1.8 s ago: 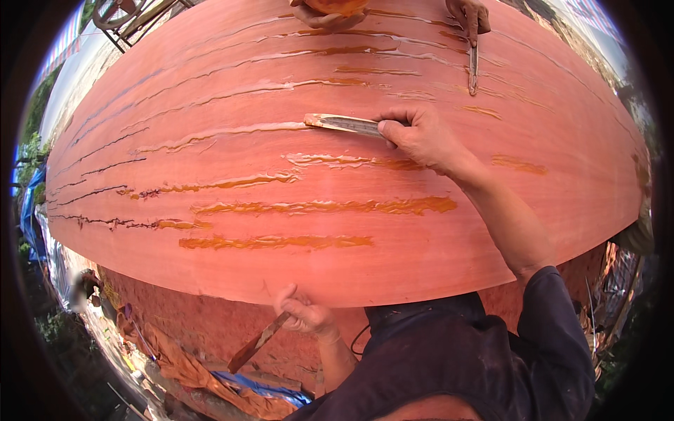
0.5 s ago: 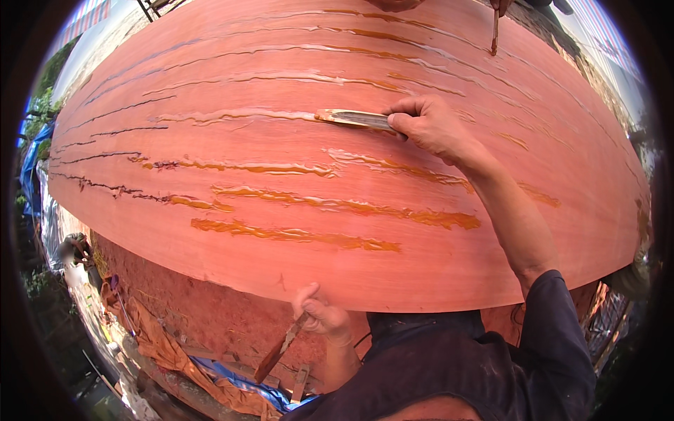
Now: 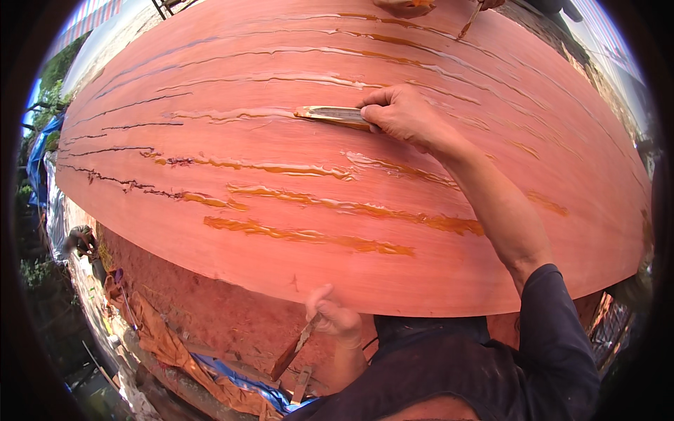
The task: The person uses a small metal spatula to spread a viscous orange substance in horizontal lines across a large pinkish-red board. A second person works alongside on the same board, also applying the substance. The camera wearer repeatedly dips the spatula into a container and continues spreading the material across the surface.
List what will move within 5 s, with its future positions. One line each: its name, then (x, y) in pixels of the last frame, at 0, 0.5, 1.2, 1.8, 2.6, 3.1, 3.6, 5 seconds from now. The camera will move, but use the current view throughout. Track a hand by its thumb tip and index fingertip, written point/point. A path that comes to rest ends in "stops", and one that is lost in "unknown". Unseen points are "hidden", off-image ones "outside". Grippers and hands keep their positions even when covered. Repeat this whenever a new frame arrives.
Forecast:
pale flat spatula: (337, 116) (297, 107) (258, 105) (321, 133) (547, 269) (537, 262) (528, 261) (530, 260)
dark brown flat stick: (295, 348) (300, 361) (316, 354) (262, 314) (210, 280) (210, 283) (218, 280) (222, 279)
left hand: (317, 302)/(325, 287) (323, 302)/(330, 287) (325, 304)/(333, 288) (286, 292)/(299, 273) (255, 267)/(261, 254) (260, 272)/(268, 257) (263, 270)/(273, 257) (267, 269)/(278, 254)
right hand: (365, 113)/(359, 114) (318, 101)/(314, 102) (280, 100)/(274, 105) (361, 154)/(358, 161) (552, 291)/(546, 280) (542, 283)/(536, 275) (521, 289)/(529, 278) (522, 287)/(529, 277)

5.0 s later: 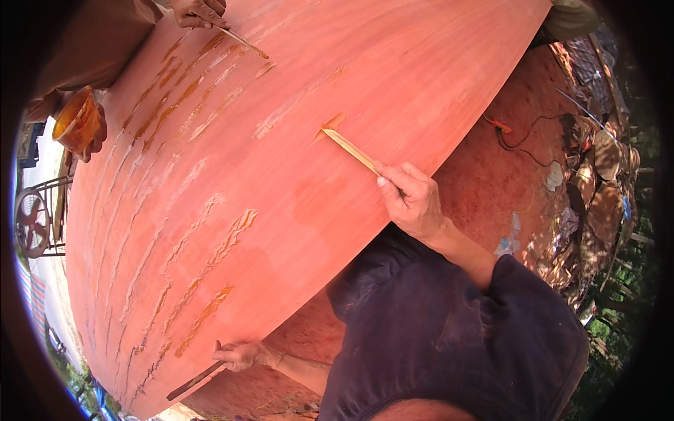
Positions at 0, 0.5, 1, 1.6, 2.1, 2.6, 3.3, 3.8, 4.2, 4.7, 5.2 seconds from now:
pale flat spatula: (356, 154) (378, 143) (357, 168) (359, 154) (330, 182) (375, 149) (366, 155) (363, 152) (359, 152) (331, 178) (328, 185)
right hand: (380, 184)/(377, 167) (396, 171)/(394, 156) (381, 186)/(376, 173) (385, 172)/(380, 160) (362, 207)/(357, 191) (398, 172)/(390, 160) (390, 179)/(387, 164) (388, 173)/(383, 159) (386, 168)/(378, 156) (357, 213)/(351, 193) (357, 212)/(351, 195)

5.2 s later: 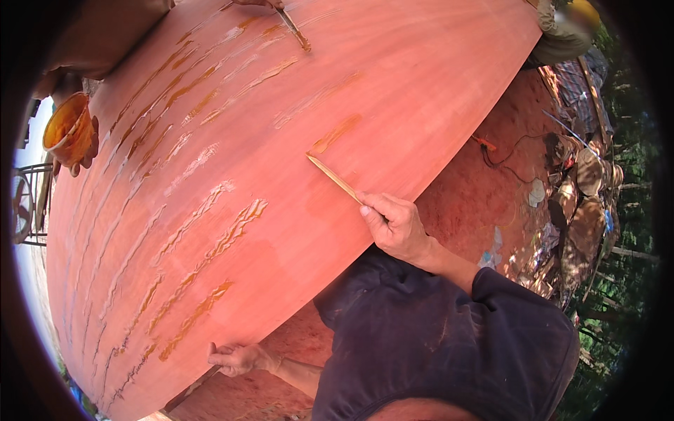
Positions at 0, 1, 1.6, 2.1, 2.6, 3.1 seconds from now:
pale flat spatula: (339, 181) (355, 161) (333, 183) (337, 193) (350, 168) (392, 145)
dark brown flat stick: (193, 388) (193, 388) (193, 388) (194, 389) (188, 382) (212, 334)
left hand: (205, 360)/(207, 343) (205, 360)/(207, 342) (205, 359)/(208, 343) (206, 360)/(209, 342) (200, 356)/(205, 340) (249, 306)/(265, 293)
right hand: (366, 208)/(361, 192) (378, 184)/(376, 170) (360, 216)/(355, 200) (366, 212)/(360, 198) (373, 192)/(367, 179) (408, 169)/(406, 155)

